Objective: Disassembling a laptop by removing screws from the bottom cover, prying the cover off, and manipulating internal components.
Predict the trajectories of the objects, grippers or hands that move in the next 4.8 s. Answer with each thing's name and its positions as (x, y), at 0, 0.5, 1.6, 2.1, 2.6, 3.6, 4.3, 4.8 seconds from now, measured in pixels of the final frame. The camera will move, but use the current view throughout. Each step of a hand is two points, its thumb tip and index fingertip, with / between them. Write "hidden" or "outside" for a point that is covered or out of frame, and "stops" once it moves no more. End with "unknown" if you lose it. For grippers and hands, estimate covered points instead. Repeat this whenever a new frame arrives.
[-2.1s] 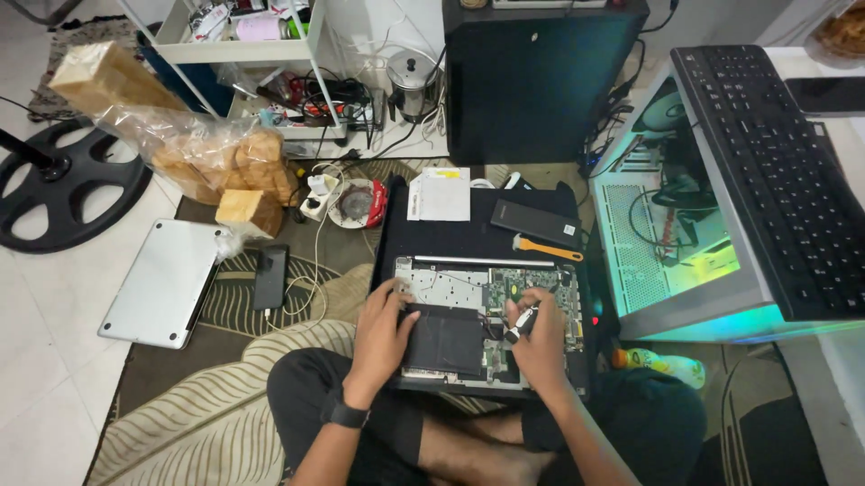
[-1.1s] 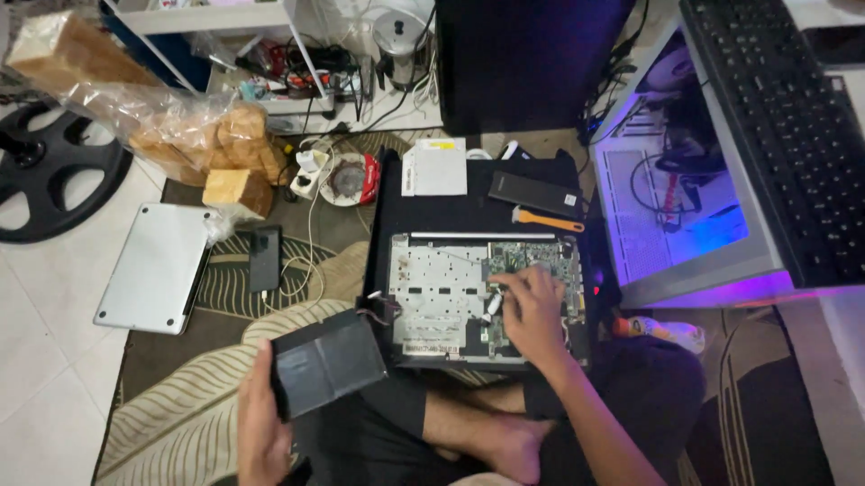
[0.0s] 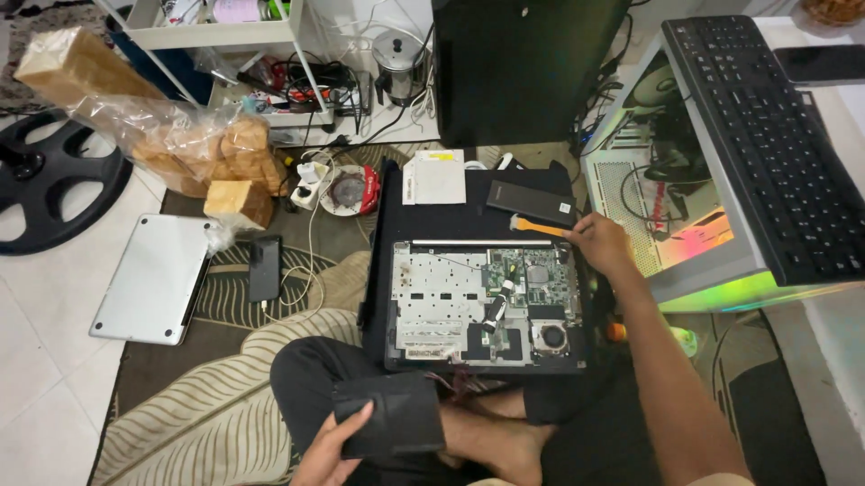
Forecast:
black laptop battery: (389, 414) (406, 375) (499, 364) (486, 358) (476, 363) (460, 355) (460, 333) (472, 353)
orange-handled brush: (543, 228) (564, 243) (570, 324) (486, 401) (487, 413) (564, 355) (487, 418) (495, 348)
left hand: (369, 394)/(361, 386) (355, 376)/(393, 360) (432, 339)/(508, 331) (421, 333)/(492, 323) (403, 334)/(472, 317) (380, 332)/(450, 306) (384, 339)/(457, 311) (394, 350)/(465, 315)
right hand: (562, 233)/(576, 234) (591, 267)/(587, 255) (575, 325)/(568, 319) (483, 412)/(481, 407) (434, 442)/(466, 471) (580, 352)/(554, 352) (501, 418)/(487, 428) (521, 357)/(501, 361)

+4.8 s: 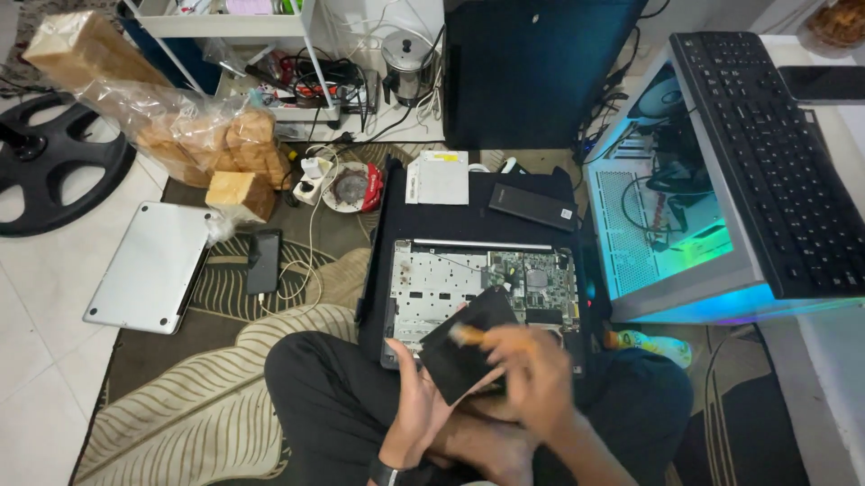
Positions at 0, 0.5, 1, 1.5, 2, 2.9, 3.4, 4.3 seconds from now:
black laptop battery: (468, 346) (464, 343) (462, 330) (402, 334) (444, 377) (427, 315) (483, 336) (479, 352)
orange-handled brush: (492, 339) (529, 322) (484, 359) (456, 383) (470, 395) (506, 426) (518, 370) (486, 371)
left hand: (390, 340)/(463, 309) (392, 336)/(461, 313) (386, 335)/(442, 328) (372, 334)/(383, 323) (416, 343)/(411, 319) (363, 294)/(464, 273) (433, 304)/(509, 292) (443, 329)/(500, 312)
right hand: (516, 352)/(496, 354) (542, 336)/(522, 325) (482, 354)/(464, 347) (492, 411)/(478, 388) (463, 391)/(466, 370) (521, 453)/(514, 449) (494, 373)/(485, 366) (477, 362)/(466, 362)

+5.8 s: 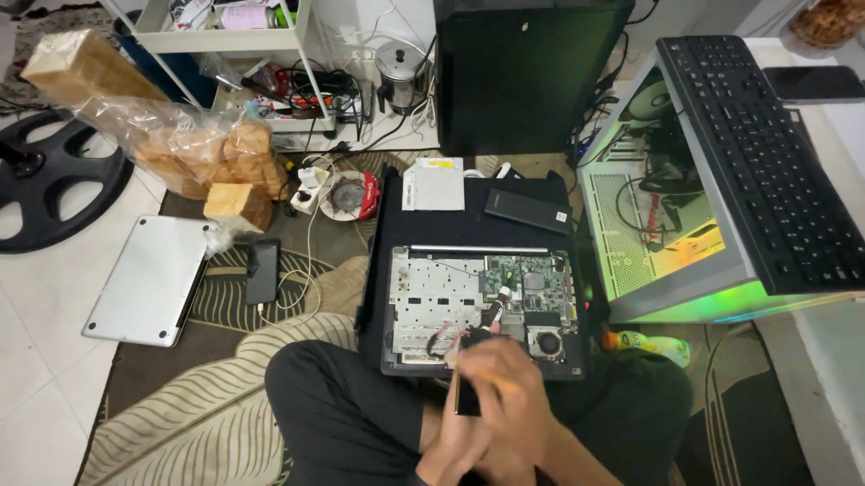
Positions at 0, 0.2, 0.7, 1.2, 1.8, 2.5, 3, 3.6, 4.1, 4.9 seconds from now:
black laptop battery: (476, 367) (486, 356) (463, 362) (446, 348) (461, 360) (446, 344) (445, 306) (455, 181) (395, 229) (341, 318)
orange-handled brush: (489, 375) (458, 400) (491, 353) (512, 374) (517, 338) (523, 363) (632, 383) (628, 382) (604, 259) (538, 187)
left hand: (432, 345)/(476, 320) (446, 350)/(482, 321) (444, 344)/(479, 316) (408, 342)/(443, 308) (419, 350)/(460, 319) (422, 346)/(459, 317) (400, 305)/(456, 274) (473, 210)/(450, 163) (349, 260)/(401, 239) (309, 379)/(374, 358)
right hand: (472, 365)/(455, 363) (446, 413)/(425, 397) (472, 353)/(467, 348) (496, 374)/(483, 366) (501, 340)/(494, 334) (506, 363)/(493, 357) (606, 373)/(604, 369) (609, 374)/(610, 371) (606, 263)/(587, 261) (526, 224)/(549, 212)

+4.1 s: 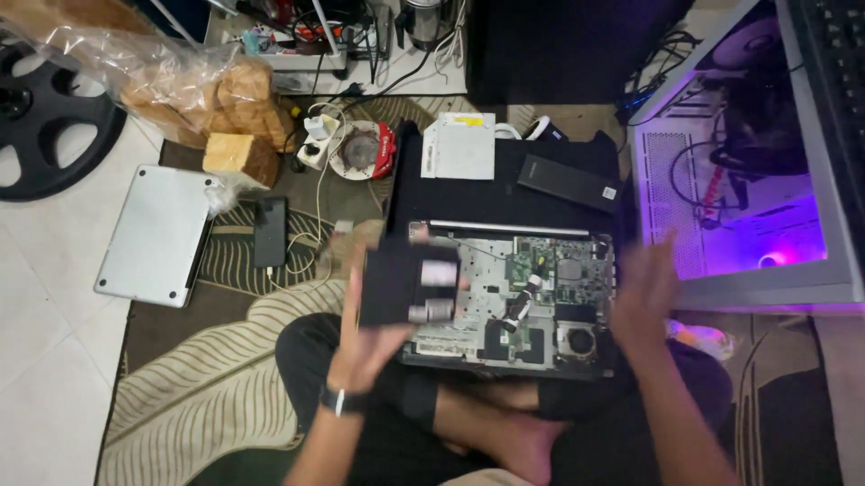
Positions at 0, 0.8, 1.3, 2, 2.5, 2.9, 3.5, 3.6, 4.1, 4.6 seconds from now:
black laptop battery: (409, 285) (365, 389) (358, 388) (354, 399) (508, 183) (582, 165) (578, 177) stops
orange-handled brush: (660, 257) (585, 155) (574, 136) (527, 84) (708, 280) (705, 369) (649, 172) (581, 139) (514, 119) (488, 131)
black external drive enclosure: (568, 185) (563, 171) (562, 169) (567, 167) (567, 167) hidden hidden hidden hidden hidden
silver optical drive with yellow label: (458, 147) (458, 147) (458, 147) (457, 135) (630, 302) (623, 391) (542, 209) (497, 183) (464, 174) (454, 174)
left hand: (356, 257)/(419, 226) (314, 382)/(386, 351) (312, 382)/(384, 345) (307, 396)/(369, 360) (529, 212)/(500, 147) (610, 206)/(588, 142) (499, 286)/(494, 256) (486, 315)/(485, 289) (481, 324)/(496, 312) (480, 325)/(494, 312)
right hand: (661, 260)/(639, 258) (565, 199)/(594, 187) (536, 180)/(591, 150) (483, 110)/(509, 101) (660, 282)/(672, 263) (658, 374)/(679, 392) (568, 186)/(646, 149) (532, 151)/(565, 145) (486, 152)/(503, 147) (468, 161)/(489, 151)

